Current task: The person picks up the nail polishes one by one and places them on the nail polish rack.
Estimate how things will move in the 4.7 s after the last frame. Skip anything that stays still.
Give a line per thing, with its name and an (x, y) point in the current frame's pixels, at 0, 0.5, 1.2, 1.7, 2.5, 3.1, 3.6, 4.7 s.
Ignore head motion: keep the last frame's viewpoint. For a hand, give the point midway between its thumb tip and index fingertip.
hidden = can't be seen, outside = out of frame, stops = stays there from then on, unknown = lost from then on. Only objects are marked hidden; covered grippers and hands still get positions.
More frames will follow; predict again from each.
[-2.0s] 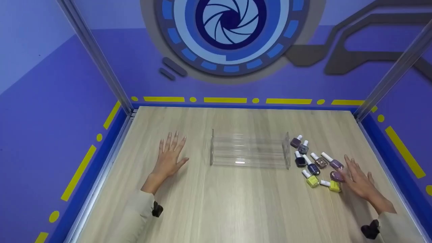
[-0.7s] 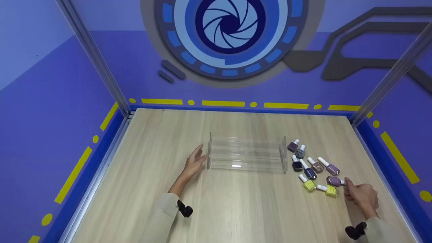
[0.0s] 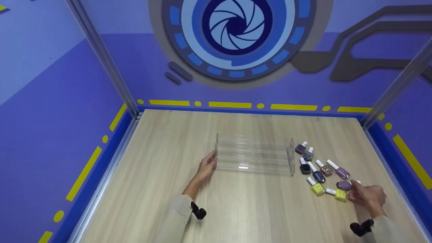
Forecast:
purple nail polish bottle: (345, 185) (346, 185) (355, 184) (361, 180) (324, 152) (300, 142) (279, 138) (251, 134)
right hand: (352, 188) (353, 187) (364, 182) (370, 179) (331, 151) (305, 142) (284, 138) (255, 133)

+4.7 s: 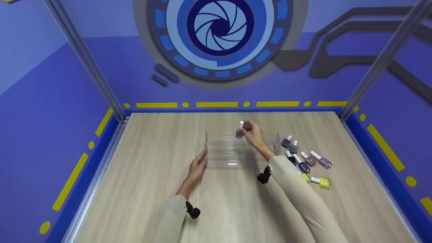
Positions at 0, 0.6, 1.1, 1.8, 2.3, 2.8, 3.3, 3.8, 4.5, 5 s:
purple nail polish bottle: (240, 131) (228, 133) (221, 135) stops
right hand: (243, 129) (232, 132) (224, 135) (223, 135) (248, 131) (286, 133) (317, 147) (319, 155) (323, 159) (328, 158)

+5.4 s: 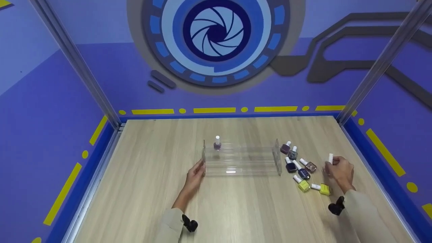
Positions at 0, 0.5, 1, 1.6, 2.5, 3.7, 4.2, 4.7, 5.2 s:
mauve nail polish bottle with long cap: (330, 162) (328, 162) (317, 157) (299, 153) (270, 152) (226, 151) (219, 155) stops
right hand: (331, 164) (330, 162) (320, 155) (301, 151) (273, 150) (229, 150) (220, 154) (221, 156) (253, 150)

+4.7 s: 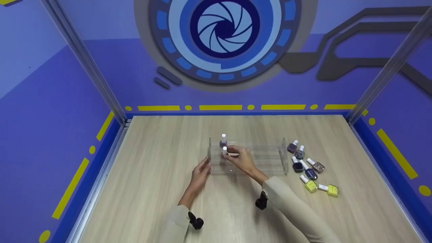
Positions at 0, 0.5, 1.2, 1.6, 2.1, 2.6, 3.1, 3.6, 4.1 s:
navy nail polish bottle: (309, 171) (309, 171) (309, 171) (309, 171) (309, 172) (309, 170) (309, 163) (302, 159) (285, 158)
right hand: (227, 154) (259, 149) (303, 155) (307, 165) (307, 167) (310, 163) (311, 158) (304, 153) (288, 152)

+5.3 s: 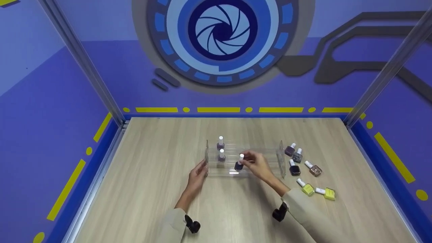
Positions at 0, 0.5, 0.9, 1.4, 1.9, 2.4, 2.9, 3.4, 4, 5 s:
navy nail polish bottle: (240, 163) (229, 166) (223, 169) stops
rose gold glitter nail polish bottle: (314, 169) (314, 169) (314, 169) (314, 169) (314, 169) (314, 169) (313, 168) (311, 166) (314, 164) (308, 157)
right hand: (242, 161) (232, 164) (225, 168) (222, 168) (239, 162) (285, 150) (306, 154) (310, 165) (314, 164) (312, 154)

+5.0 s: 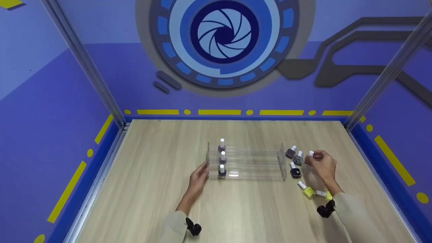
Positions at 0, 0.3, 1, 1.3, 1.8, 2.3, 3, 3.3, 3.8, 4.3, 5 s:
rose gold glitter nail polish bottle: (309, 159) (302, 154) (277, 150) (266, 149) (253, 146) (250, 147) stops
right hand: (313, 157) (305, 151) (281, 148) (269, 148) (257, 145) (253, 147) (267, 141) (293, 141) (306, 152) (302, 158) (305, 161)

